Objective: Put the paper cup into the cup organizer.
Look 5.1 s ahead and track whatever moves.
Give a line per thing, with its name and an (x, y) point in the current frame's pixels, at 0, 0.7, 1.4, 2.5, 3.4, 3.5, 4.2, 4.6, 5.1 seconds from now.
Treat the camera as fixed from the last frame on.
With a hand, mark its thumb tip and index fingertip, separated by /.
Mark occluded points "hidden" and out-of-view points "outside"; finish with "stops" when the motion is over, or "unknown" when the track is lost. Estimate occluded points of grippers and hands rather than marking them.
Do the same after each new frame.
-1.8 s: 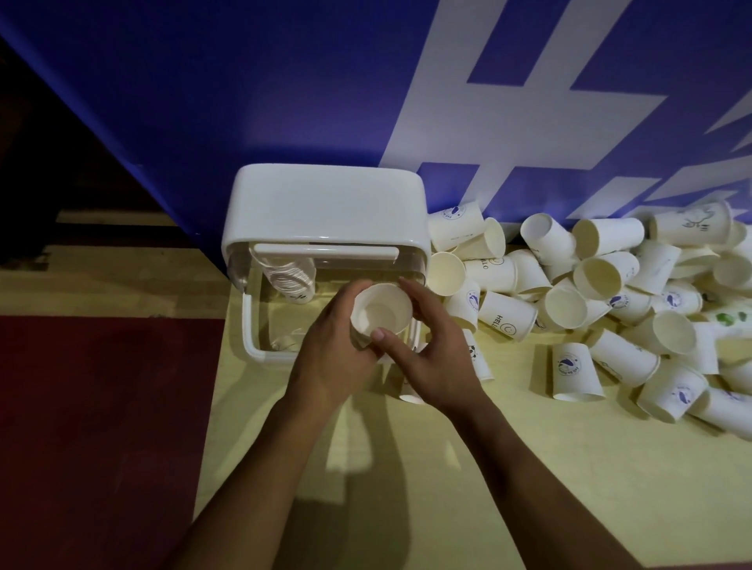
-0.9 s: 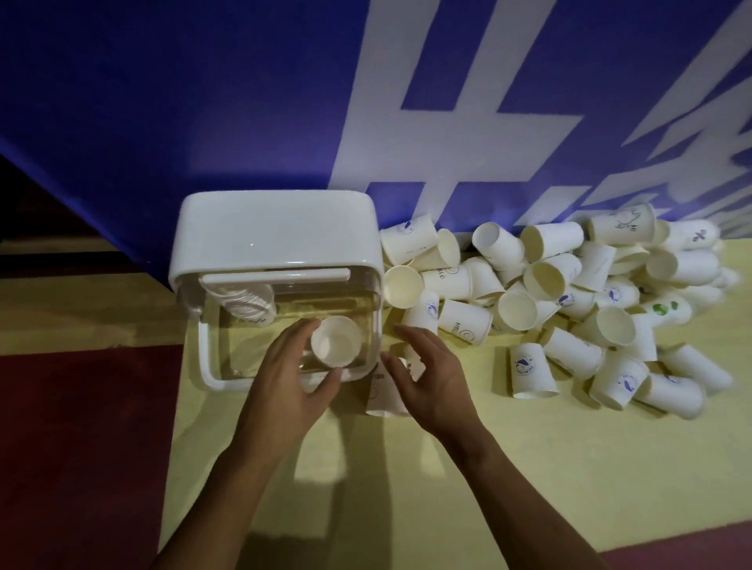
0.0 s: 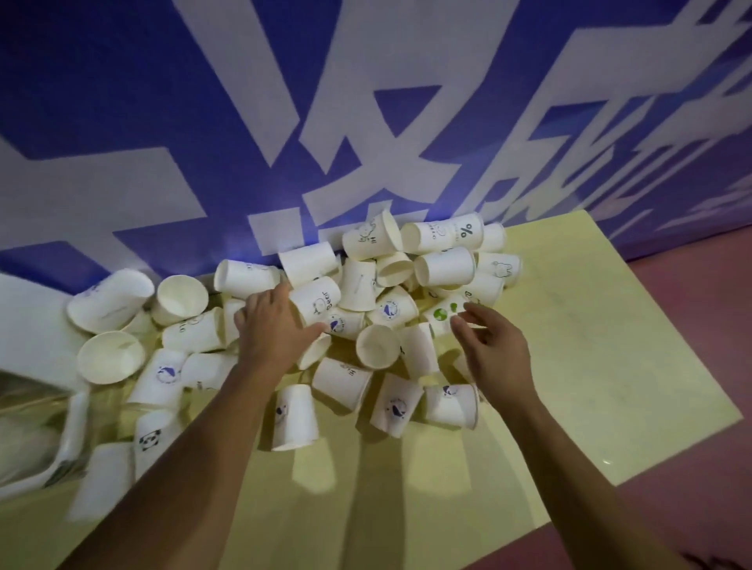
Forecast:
paper cup with deer print: (315, 300) (248, 308) outside outside outside outside outside (8, 449) outside
white paper cup: (445, 267) (440, 266) (315, 291) outside outside outside hidden hidden hidden
left hand: (325, 323)/(287, 288) (253, 291)/(222, 270) outside outside outside outside outside outside outside
right hand: (455, 321)/(459, 311) (455, 246)/(453, 274) (277, 293)/(324, 268) outside outside outside outside outside/(0, 416) (220, 413)/(224, 391)

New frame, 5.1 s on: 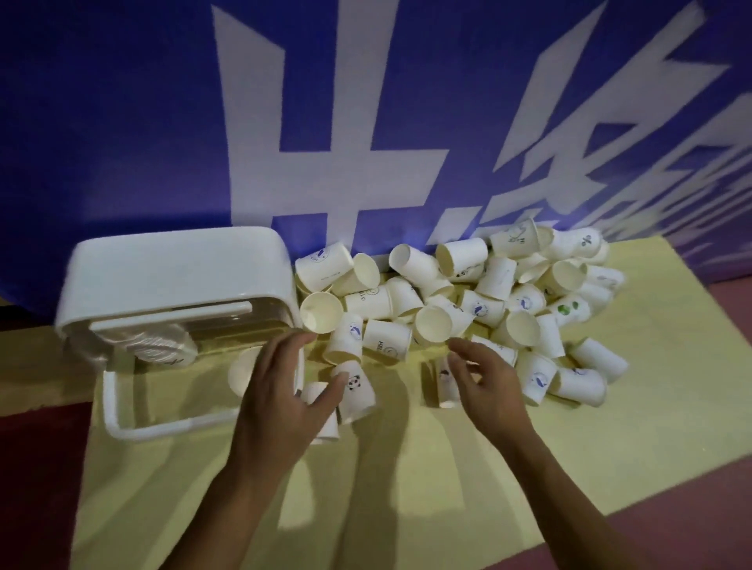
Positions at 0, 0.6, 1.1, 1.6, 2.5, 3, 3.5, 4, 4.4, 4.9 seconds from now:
white paper cup: (432, 323) (432, 323) (434, 318) (338, 357) (161, 419) (155, 418) (229, 363) (259, 364) (265, 367) (248, 374)
white paper cup: (517, 329) (517, 329) (518, 327) (508, 325) (251, 360) (255, 369) hidden hidden hidden hidden
left hand: (340, 375)/(312, 338) (442, 338)/(418, 303) (464, 323)/(426, 298) (373, 367)/(337, 335) (190, 437)/(136, 396) (170, 441)/(122, 395) (242, 388)/(193, 336) (271, 388)/(232, 345) (271, 389)/(237, 346) (343, 377)/(311, 345)
right hand: (452, 355)/(446, 340) (548, 348)/(560, 321) (515, 343)/(525, 309) (508, 338)/(518, 309) (232, 392)/(256, 328) (235, 398)/(255, 347) (245, 368)/(247, 332) (267, 370)/(260, 337) (269, 370)/(268, 343) (419, 351)/(415, 337)

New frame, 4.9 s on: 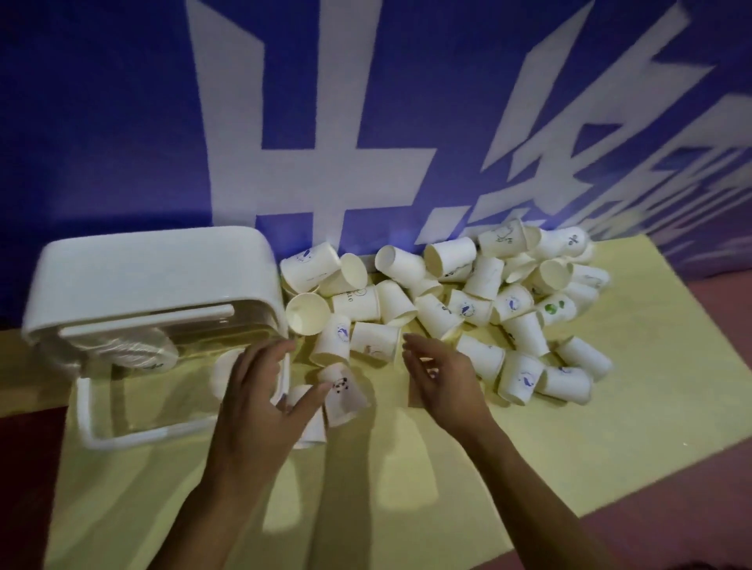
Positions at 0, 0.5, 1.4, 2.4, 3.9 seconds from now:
paper cup with Hi animal drawing: (503, 239) (503, 239) (502, 256) (275, 375) (237, 375)
white paper cup: (550, 277) (550, 277) (548, 276) (397, 323) (300, 349)
left hand: (328, 382)/(296, 349) (539, 270)/(514, 231) (530, 263)/(490, 240) (299, 400)/(253, 344) (253, 393)/(212, 348)
right hand: (407, 353)/(403, 339) (591, 313)/(584, 302) (545, 282)/(557, 269) (387, 345)/(407, 295) (280, 378)/(307, 326)

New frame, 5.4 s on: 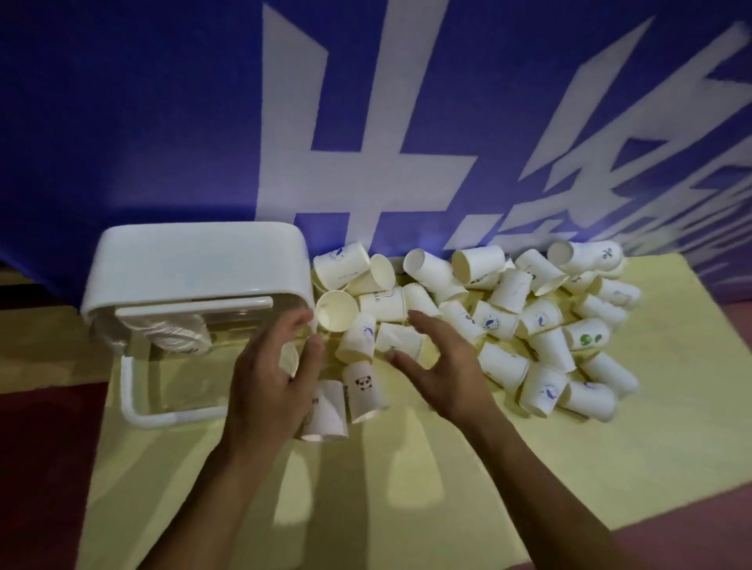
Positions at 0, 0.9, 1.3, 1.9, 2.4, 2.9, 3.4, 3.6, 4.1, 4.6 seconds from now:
white paper cup with black print: (429, 270) (475, 269) (474, 285) (472, 291) (414, 325) (207, 396) (160, 408) (147, 414) (143, 416) (165, 396)
paper cup with HELLO smiley: (571, 256) (571, 256) (568, 255) (582, 258) (535, 301) (369, 342) (284, 347) (277, 350) (275, 362) (270, 364)
left hand: (315, 337)/(313, 316) (484, 291)/(466, 261) (503, 292)/(470, 261) (506, 302)/(467, 273) (447, 338)/(401, 299) (241, 419)/(194, 367) (194, 427)/(147, 380) (183, 434)/(137, 386) (179, 433)/(132, 386) (201, 411)/(155, 365)
right hand: (388, 354)/(409, 311) (625, 321)/(632, 305) (586, 280)/(596, 248) (584, 276)/(596, 242) (553, 282)/(548, 255) (353, 352)/(378, 307) (258, 377)/(282, 315) (248, 379)/(275, 319) (251, 388)/(269, 338) (251, 379)/(270, 336)

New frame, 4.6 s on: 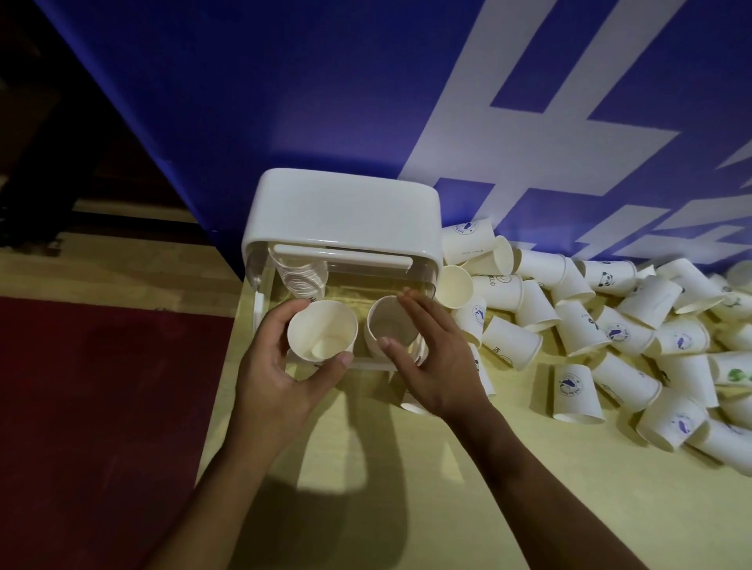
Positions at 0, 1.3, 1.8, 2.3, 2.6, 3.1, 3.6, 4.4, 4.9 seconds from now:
white paper cup with black print: (322, 333) (394, 321) (404, 322) stops
white paper cup with small text: (650, 301) (650, 301) (650, 301) (650, 301) (653, 301) (690, 277) (634, 292) (503, 328) (369, 320)
paper cup with percent logo: (740, 276) (740, 276) (740, 276) (740, 276) (740, 276) (740, 276) (733, 280) (627, 314) (465, 333)
left hand: (348, 354)/(310, 302) (407, 345)/(377, 292) (424, 367)/(393, 314) (701, 334)/(670, 283) (669, 324)/(631, 289) (702, 303)/(673, 261) (653, 301)/(622, 271) (531, 358)/(484, 302) (388, 347)/(354, 294)
right hand: (383, 336)/(401, 297) (406, 329)/(405, 302) (500, 339)/(496, 315) outside outside outside outside (664, 314)/(674, 276) (469, 352)/(487, 298)

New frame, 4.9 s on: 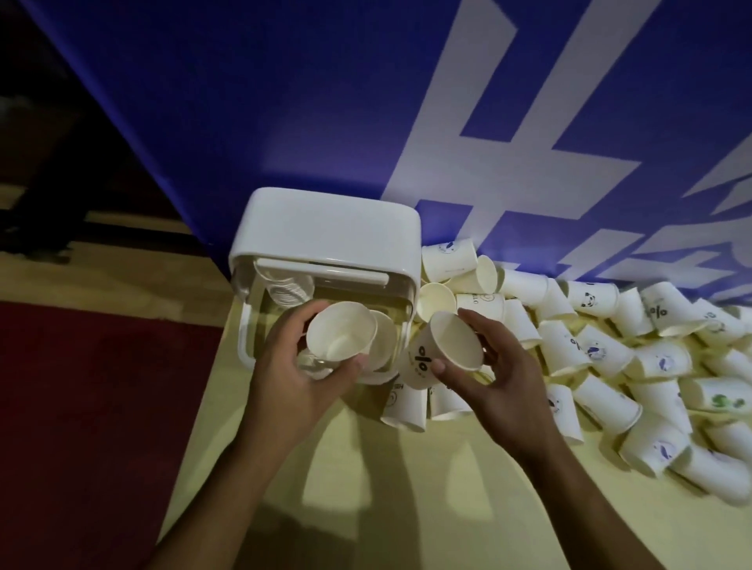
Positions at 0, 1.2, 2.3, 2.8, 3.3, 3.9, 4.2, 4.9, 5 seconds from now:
white paper cup with small text: (341, 333) (367, 336) hidden hidden hidden hidden hidden hidden hidden
paper cup with percent logo: (441, 349) (419, 317) (376, 335) (349, 338) stops
white paper cup with dark logo: (671, 308) (671, 308) (671, 308) (671, 308) (671, 308) (683, 317) (713, 312) (510, 337) (459, 344)
paper cup with green print: (717, 395) (717, 395) (717, 395) (717, 395) (717, 395) (717, 395) (715, 394) (691, 334) (620, 325)
left hand: (360, 359)/(329, 308) (353, 331)/(342, 300) (347, 328)/(358, 307) (475, 346)/(469, 314) (701, 360)/(699, 314) (672, 331)/(699, 304) (731, 345)/(709, 293) (547, 361)/(489, 310) (490, 369)/(443, 318)
right hand: (435, 366)/(456, 315) (399, 339)/(434, 285) (354, 355)/(377, 307) (547, 368)/(558, 341) outside outside (751, 381)/(741, 414) (692, 329)/(711, 320) (622, 323)/(644, 305)

